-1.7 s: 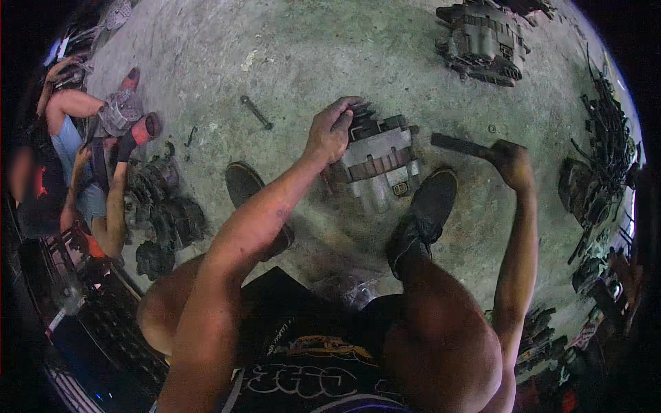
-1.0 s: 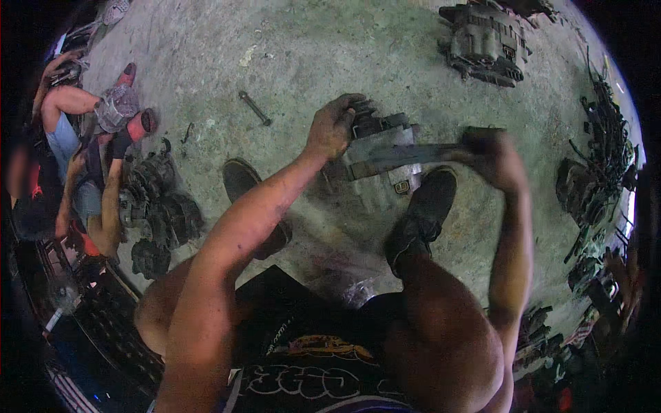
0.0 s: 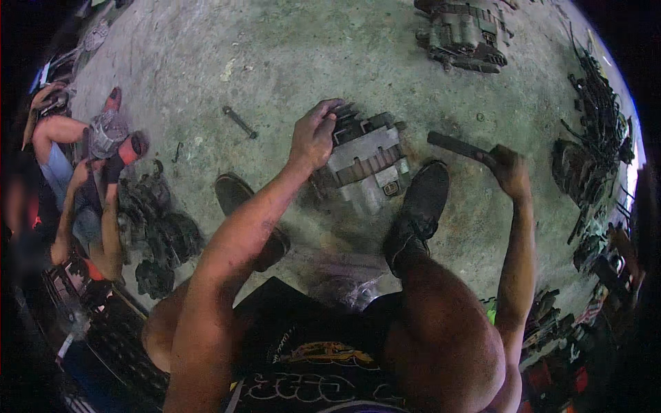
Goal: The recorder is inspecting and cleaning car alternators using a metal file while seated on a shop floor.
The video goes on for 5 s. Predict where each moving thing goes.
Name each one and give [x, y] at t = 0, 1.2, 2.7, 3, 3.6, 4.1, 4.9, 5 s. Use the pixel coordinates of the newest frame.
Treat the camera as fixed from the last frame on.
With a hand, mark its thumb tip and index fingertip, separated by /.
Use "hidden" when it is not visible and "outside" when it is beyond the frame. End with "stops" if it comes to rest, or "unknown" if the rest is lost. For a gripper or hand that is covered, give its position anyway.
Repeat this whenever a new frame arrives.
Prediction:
grey metal alternator with black pulley: [362, 162] [336, 171] [333, 170] [330, 172] [337, 169] [336, 171] [332, 170] [341, 171]
long dark flat file: [467, 151] [383, 183] [379, 180] [363, 155] [355, 131] [377, 164] [370, 171] [350, 148]
left hand: [336, 114]/[341, 104] [312, 131]/[309, 115] [300, 128]/[299, 115] [311, 130]/[304, 112] [320, 131]/[309, 109] [319, 131]/[305, 112] [313, 131]/[303, 113] [318, 132]/[310, 115]
right hand: [476, 159]/[487, 161] [400, 215]/[401, 188] [387, 208]/[375, 183] [385, 191]/[378, 162] [378, 163]/[361, 127] [391, 202]/[387, 163] [382, 201]/[379, 168] [373, 194]/[367, 162]

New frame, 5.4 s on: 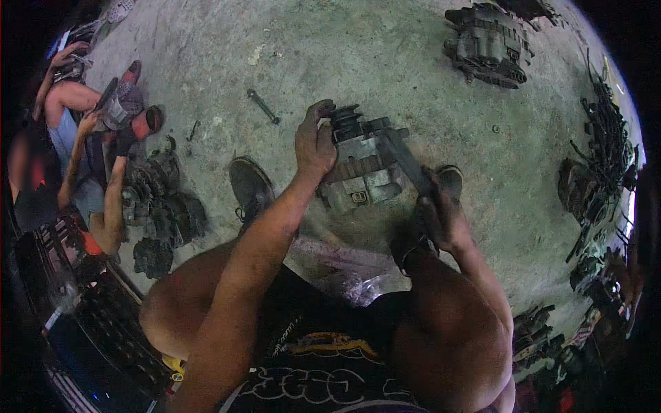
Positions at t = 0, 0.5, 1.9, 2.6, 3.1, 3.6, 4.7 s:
long dark flat file: [412, 171] [379, 161] [422, 165] [420, 102] [431, 133] [409, 160] [406, 110]
right hand: [424, 199]/[428, 169] [410, 179]/[407, 155] [433, 185]/[433, 163] [437, 135]/[434, 113] [432, 161]/[429, 137] [424, 173]/[422, 148] [424, 143]/[422, 120]

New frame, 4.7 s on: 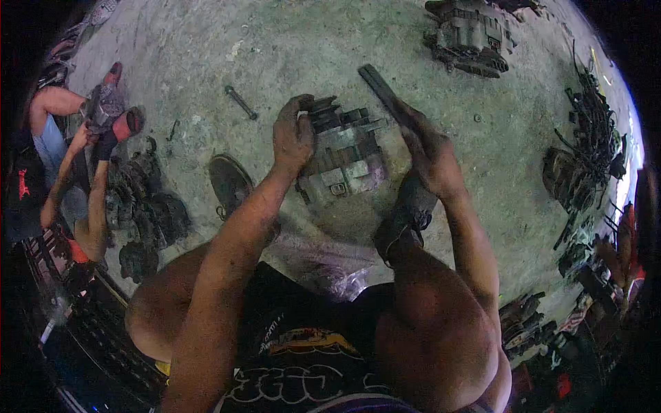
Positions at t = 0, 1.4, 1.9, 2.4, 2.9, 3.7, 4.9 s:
grey metal alternator with black pulley: [339, 152] [340, 136] [349, 139] [346, 136] [343, 143] [351, 143] [354, 140]
long dark flat file: [390, 101] [369, 171] [375, 150] [369, 170] [380, 193] [391, 169] [408, 195]
left hand: [308, 119]/[312, 99] [320, 126]/[300, 112] [323, 131]/[307, 116] [322, 128]/[308, 119] [320, 132]/[305, 118] [324, 131]/[302, 116] [324, 129]/[301, 115]
right hand: [409, 135]/[407, 112] [374, 187]/[371, 200] [381, 179]/[379, 200] [374, 190]/[376, 217] [377, 212]/[381, 227] [395, 171]/[382, 195] [415, 197]/[409, 195]

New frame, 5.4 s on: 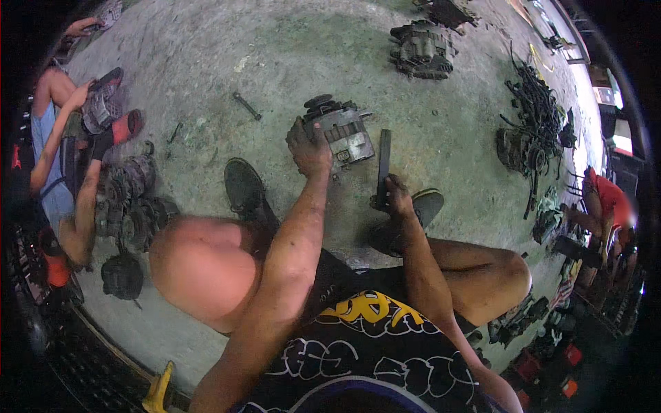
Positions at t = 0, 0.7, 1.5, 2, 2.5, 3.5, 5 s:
long dark flat file: [383, 168] [379, 165] [391, 160] [378, 156] [378, 144] [375, 99] [353, 83]
right hand: [386, 176]/[380, 175] [385, 170]/[380, 163] [395, 167]/[392, 164] [379, 161]/[384, 154] [380, 155]/[382, 151] [382, 118]/[387, 108] [368, 96]/[376, 88]

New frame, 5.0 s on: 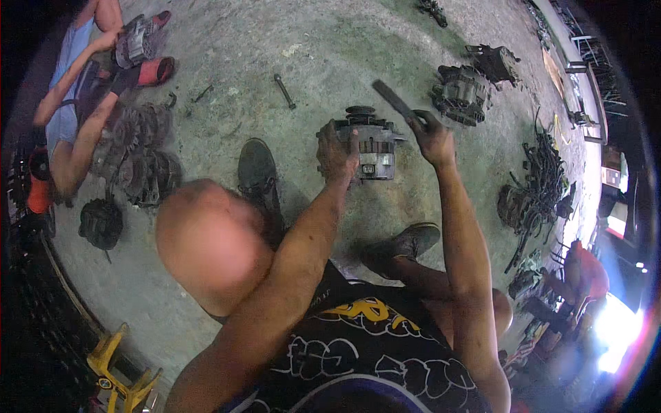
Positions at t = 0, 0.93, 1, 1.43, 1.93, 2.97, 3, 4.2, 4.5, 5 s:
long dark flat file: [399, 105] [394, 99] [365, 103] [440, 109] [448, 142] [371, 111] [390, 115] [492, 191] [482, 190] [496, 180]
left hand: [357, 131]/[328, 123] [359, 135]/[328, 129] [360, 135]/[330, 127] [361, 131]/[332, 123] [360, 131]/[331, 124] [361, 132]/[335, 126] [364, 132]/[338, 125] [385, 143]/[377, 114] [387, 144]/[385, 118] [380, 123]/[382, 106]
right hand: [409, 122]/[417, 117] [405, 103]/[419, 103] [384, 106]/[400, 104] [448, 114]/[460, 116] [454, 142]/[468, 143] [398, 115]/[410, 113] [410, 122]/[421, 119] [501, 224]/[514, 217] [497, 224]/[511, 218] [506, 207]/[516, 200]

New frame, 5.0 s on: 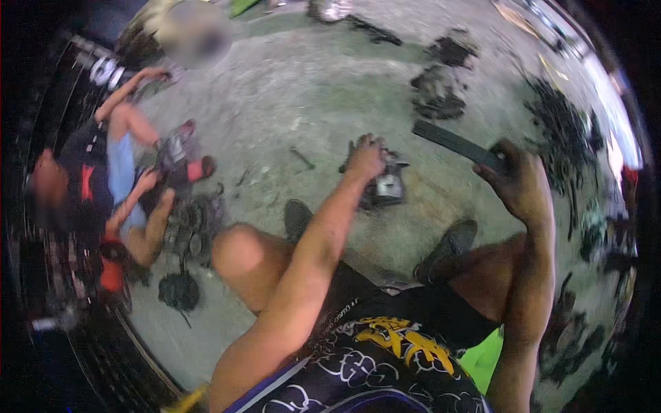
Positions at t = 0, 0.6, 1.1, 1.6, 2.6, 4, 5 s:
grey metal alternator with black pulley: [376, 176] [379, 182] [364, 179] [364, 180] [358, 183] [367, 180] [363, 181]
long dark flat file: [465, 150] [477, 159] [466, 152] [486, 160] [477, 125] [409, 183] [411, 158]
left hand: [385, 156]/[382, 142] [412, 172]/[410, 167] [386, 174]/[388, 161] [385, 177]/[385, 164] [353, 162]/[344, 152] [365, 163]/[347, 150] [356, 164]/[346, 152]
right hand: [484, 167]/[497, 156] [494, 179]/[504, 166] [487, 172]/[498, 162] [502, 178]/[512, 168] [483, 143]/[494, 139] [399, 200]/[406, 192] [400, 183]/[408, 172]

